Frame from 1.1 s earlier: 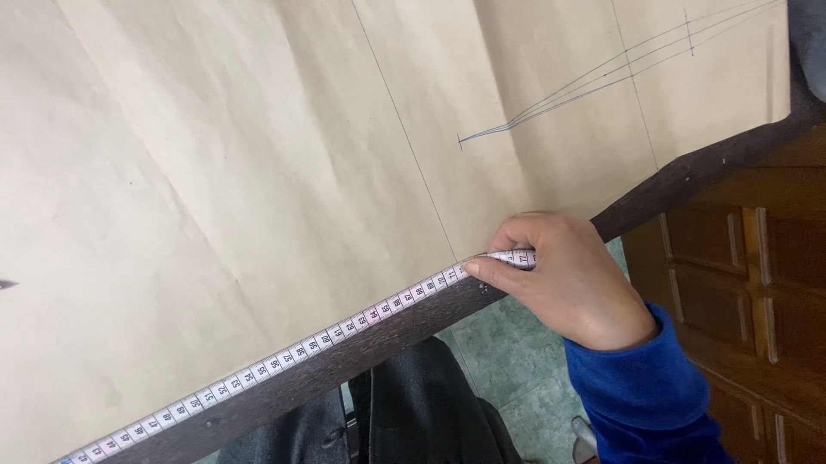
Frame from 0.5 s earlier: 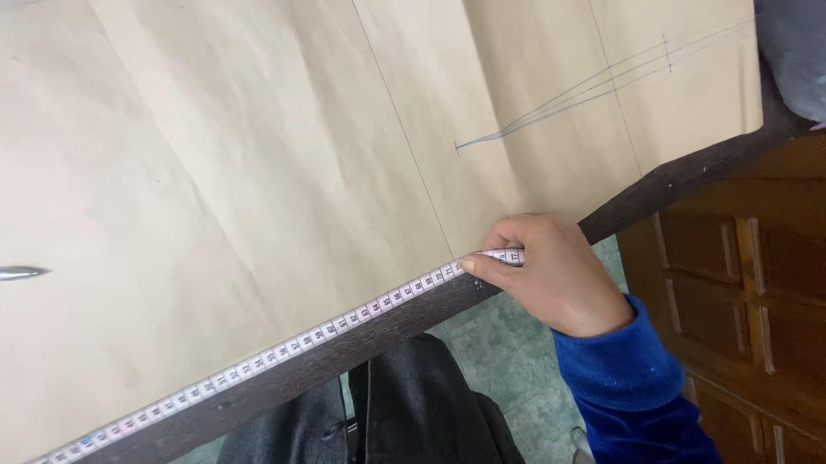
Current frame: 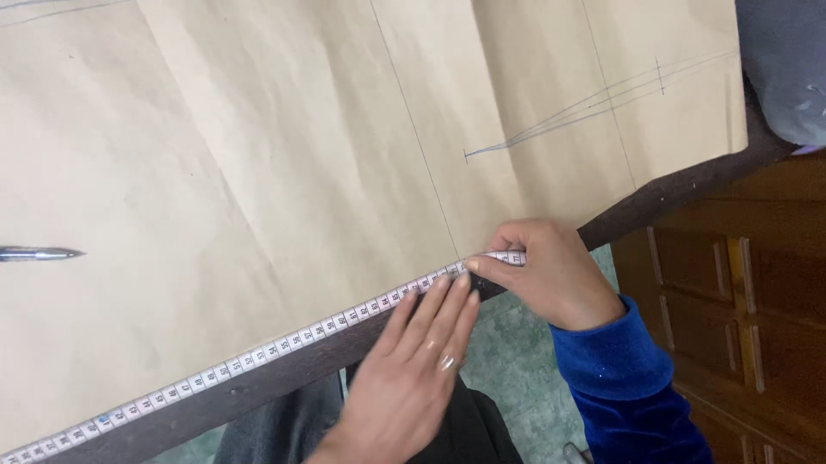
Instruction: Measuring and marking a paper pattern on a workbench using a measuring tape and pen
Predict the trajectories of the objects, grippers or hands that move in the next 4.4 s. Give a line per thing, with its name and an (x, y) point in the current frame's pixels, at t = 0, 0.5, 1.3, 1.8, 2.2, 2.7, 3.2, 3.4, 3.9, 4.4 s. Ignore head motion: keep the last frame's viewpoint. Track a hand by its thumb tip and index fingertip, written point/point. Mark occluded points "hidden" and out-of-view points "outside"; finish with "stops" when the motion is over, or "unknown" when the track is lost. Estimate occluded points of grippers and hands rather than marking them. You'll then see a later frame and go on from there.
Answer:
measuring tape: (265, 354) (163, 399) (98, 428) (20, 454) (28, 444) outside outside outside outside outside
black pen: (39, 254) (39, 254) (39, 254) (39, 254) (39, 254) outside outside outside outside outside
left hand: (453, 362)/(470, 302) (369, 388)/(365, 335) outside outside outside outside outside outside outside outside

